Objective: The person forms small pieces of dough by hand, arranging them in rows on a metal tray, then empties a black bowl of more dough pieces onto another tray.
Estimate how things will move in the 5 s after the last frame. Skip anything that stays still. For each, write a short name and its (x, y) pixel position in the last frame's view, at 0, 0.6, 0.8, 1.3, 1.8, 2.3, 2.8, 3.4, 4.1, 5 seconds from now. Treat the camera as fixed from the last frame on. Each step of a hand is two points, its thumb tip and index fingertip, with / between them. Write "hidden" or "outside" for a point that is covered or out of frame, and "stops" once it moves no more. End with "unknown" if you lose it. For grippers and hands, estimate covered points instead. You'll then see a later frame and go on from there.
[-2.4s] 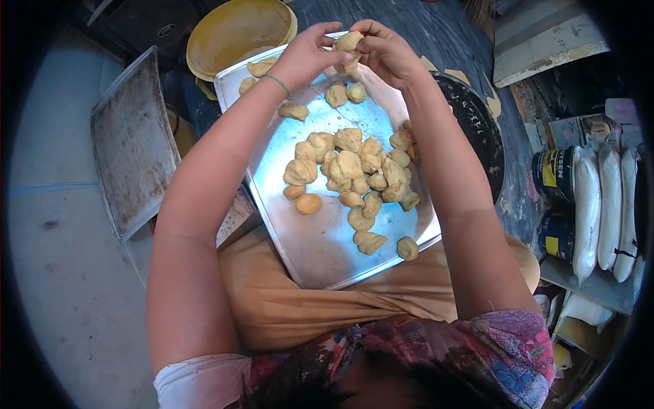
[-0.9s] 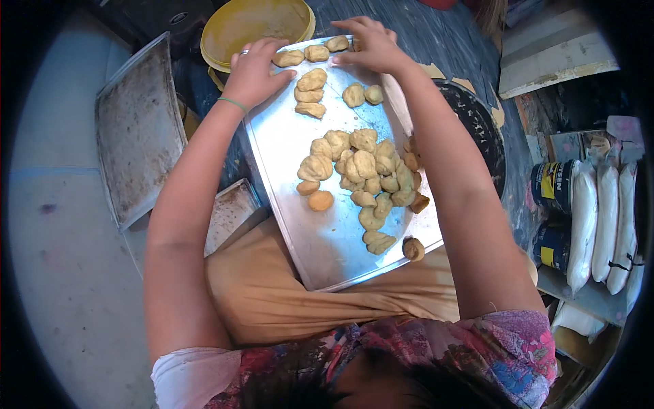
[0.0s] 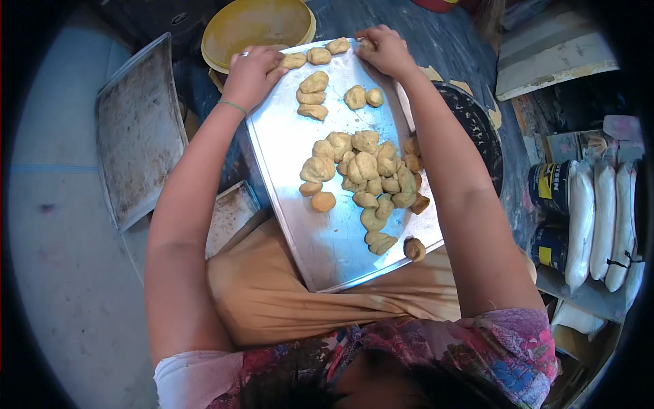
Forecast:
small dough piece: (375, 97) (375, 97) (375, 97) (375, 97) (375, 84) (374, 72) (374, 61) stops
oval dough piece: (356, 97) (356, 97) (356, 97) (356, 97) (354, 81) (353, 67) stops
left hand: (284, 71)/(279, 50) (309, 54)/(306, 40) (310, 93)/(305, 76) (282, 86)/(278, 70) (304, 82)/(296, 71) (330, 78)/(324, 69) (343, 71)/(343, 57) (285, 107)/(277, 101) (279, 103)/(271, 96) (338, 105)/(337, 97)
right hand: (358, 51)/(353, 30) (336, 73)/(328, 49) (324, 98)/(317, 79) (316, 62)/(313, 52) (330, 87)/(332, 71) (349, 76)/(355, 57) (368, 67)/(375, 48) (319, 105)/(323, 92) (339, 95)/(340, 77) (383, 86)/(386, 68)

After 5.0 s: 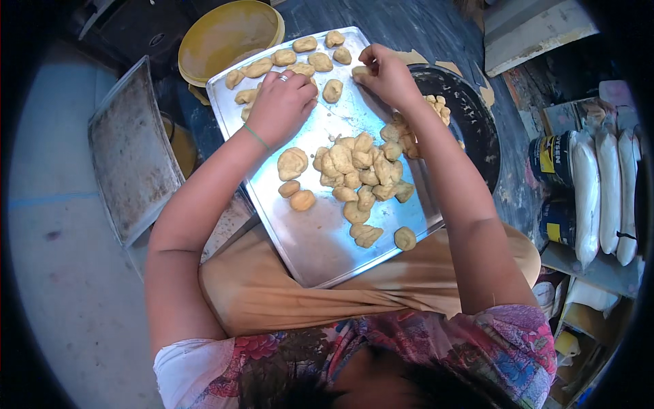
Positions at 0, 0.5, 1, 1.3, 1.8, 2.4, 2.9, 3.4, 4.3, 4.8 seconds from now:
small oval orange dough piece: (289, 188) (289, 188) (289, 188) (289, 188) (289, 188) (289, 188) (289, 188) (289, 188) (289, 188) (268, 146)
creased dough lump: (292, 163) (292, 163) (290, 133) (260, 122) (267, 133) hidden hidden hidden hidden hidden
left hand: (310, 103)/(309, 95) (297, 122)/(299, 111) (281, 132)/(272, 96) (258, 120)/(252, 105) (275, 142)/(265, 128) (289, 130)/(288, 111) (324, 122)/(320, 107) (344, 102)/(335, 92) (273, 185)/(273, 166) (278, 146)/(270, 132)
right hand: (355, 77)/(356, 58) (331, 90)/(335, 68) (300, 150)/(287, 120) (313, 102)/(316, 77) (328, 158)/(323, 143) (327, 153)/(320, 130) (347, 111)/(344, 94) (366, 81)/(366, 81) (364, 109)/(366, 99) (329, 130)/(330, 116)

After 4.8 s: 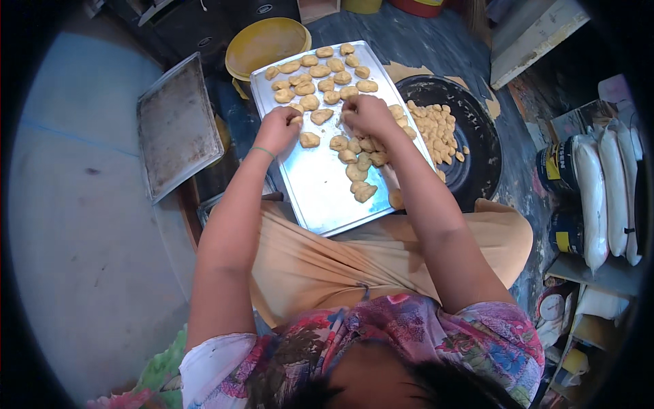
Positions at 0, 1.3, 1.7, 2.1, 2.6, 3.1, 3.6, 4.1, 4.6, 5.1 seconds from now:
left hand: (303, 125)/(298, 115) (351, 123)/(356, 115) (311, 157)/(309, 141) (319, 135)/(313, 123) (339, 133)/(337, 125) (358, 125)/(359, 118) (358, 122)/(360, 116) (344, 175)/(349, 162) (317, 156)/(312, 150) (341, 151)/(337, 142)
right hand: (344, 116)/(345, 107) (378, 102)/(378, 91) (371, 129)/(371, 113) (341, 133)/(340, 120) (361, 131)/(360, 113) (367, 129)/(371, 109) (389, 108)/(393, 98) (388, 156)/(388, 146) (349, 163)/(352, 146) (371, 153)/(374, 140)

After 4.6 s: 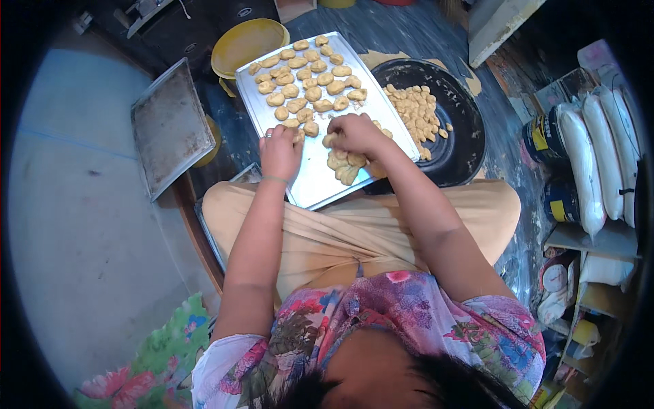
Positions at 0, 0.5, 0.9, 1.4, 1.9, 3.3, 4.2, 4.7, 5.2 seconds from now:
round dough piece: (377, 170) (377, 170) (377, 170) (377, 170) (377, 170) (377, 170) hidden hidden (371, 144)
ridged dough piece: (346, 174) (346, 174) (346, 174) (346, 174) (346, 174) (346, 174) (321, 171) (334, 170) hidden
left hand: (299, 139)/(295, 134) (321, 132)/(317, 125) (335, 131)/(333, 126) (341, 141)/(337, 133) (307, 159)/(305, 150) (354, 140)/(361, 131) (310, 163)/(305, 158) (330, 171)/(328, 163) (349, 163)/(349, 152)
right hand: (330, 142)/(332, 127) (350, 132)/(352, 120) (362, 122)/(366, 111) (373, 108)/(376, 100) (346, 131)/(345, 122) (382, 130)/(383, 122) (336, 172)/(333, 156) (351, 167)/(348, 152) (376, 149)/(369, 141)

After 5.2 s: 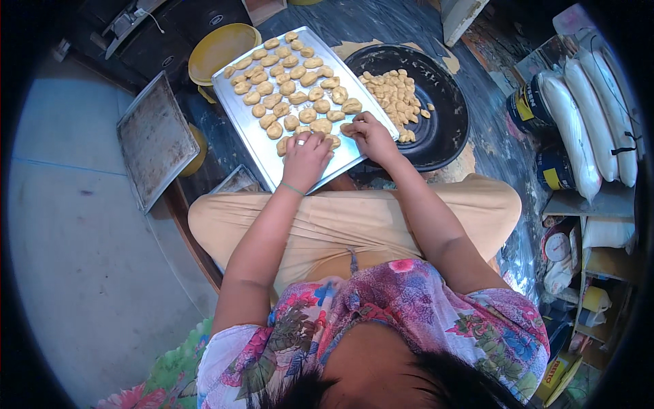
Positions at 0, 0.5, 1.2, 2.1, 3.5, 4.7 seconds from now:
round dough piece: (348, 129) (368, 122) stops
clump of dough pieces: hidden hidden (391, 138) (364, 132) (299, 180) (328, 145)
left hand: (330, 151)/(328, 140) (349, 141)/(348, 129) (362, 151)/(362, 128) (304, 158)/(317, 144) (305, 174)/(303, 163) (332, 144)/(329, 122)
right hand: (355, 134)/(347, 127) (368, 128)/(368, 116) (392, 147)/(403, 141) (371, 145)/(358, 122) (341, 147)/(339, 138) (350, 137)/(349, 121)

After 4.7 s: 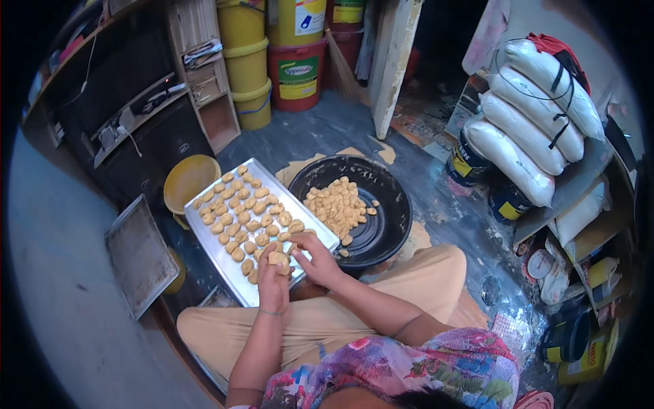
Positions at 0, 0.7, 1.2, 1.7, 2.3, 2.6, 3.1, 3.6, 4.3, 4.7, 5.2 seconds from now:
clump of dough pieces: (279, 262) (366, 237) (325, 268) (283, 272) (267, 283) (263, 281) hidden hidden hidden hidden hidden
pale soft dough piece: hidden hidden hidden (295, 252) (292, 262) (290, 267) (303, 248) (305, 247) (306, 252) (301, 249) (300, 256)
left hand: (281, 260)/(277, 244) (366, 222)/(371, 221) (318, 253)/(324, 241) (285, 276)/(281, 268) (263, 289)/(260, 280) (269, 278)/(264, 266) (297, 254)/(293, 249) (300, 253)/(304, 255) (297, 250)/(298, 245) (290, 254)/(292, 247) (301, 266)/(299, 255)
right hand: (295, 253)/(292, 239) (372, 241)/(372, 219) (326, 255)/(323, 245) (303, 256)/(297, 252) (292, 273)/(286, 263) (297, 267)/(289, 255) (309, 246)/(307, 236) (312, 233)/(310, 231) (315, 241)/(311, 229) (305, 254)/(303, 243) (336, 222)/(336, 217)

